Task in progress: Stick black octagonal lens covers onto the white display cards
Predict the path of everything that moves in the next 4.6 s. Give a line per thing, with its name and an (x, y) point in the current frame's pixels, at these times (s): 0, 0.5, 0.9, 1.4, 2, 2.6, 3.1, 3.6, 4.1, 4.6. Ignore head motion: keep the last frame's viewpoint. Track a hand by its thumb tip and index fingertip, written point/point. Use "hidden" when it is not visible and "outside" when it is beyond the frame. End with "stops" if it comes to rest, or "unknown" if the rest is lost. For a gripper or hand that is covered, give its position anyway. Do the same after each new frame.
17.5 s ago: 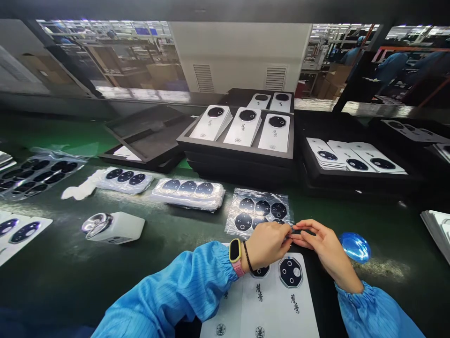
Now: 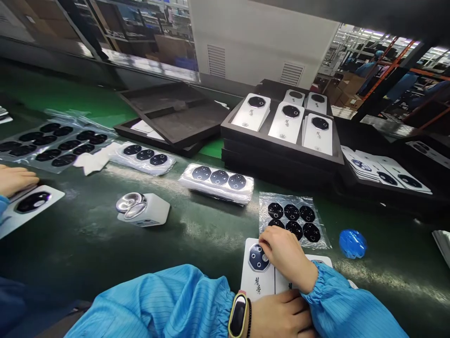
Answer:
blue octagonal protective film: (259, 257) (259, 257) (259, 257) (259, 257) (259, 257) (259, 257) (259, 257) (259, 257) (258, 259) (271, 302)
left hand: (314, 334)/(309, 329) outside/(307, 330) outside/(309, 333) outside/(307, 334) (313, 336)/(309, 333) outside/(308, 333) outside/(306, 332) outside/(308, 333) outside outside/(310, 329)
right hand: (262, 239)/(261, 249) (263, 240)/(260, 246) (271, 249)/(259, 251) (271, 251)/(260, 253) (259, 239)/(258, 248) (259, 240)/(258, 250) (264, 240)/(263, 249) (265, 240)/(261, 250) (267, 253)/(260, 258) (288, 289)/(290, 306)

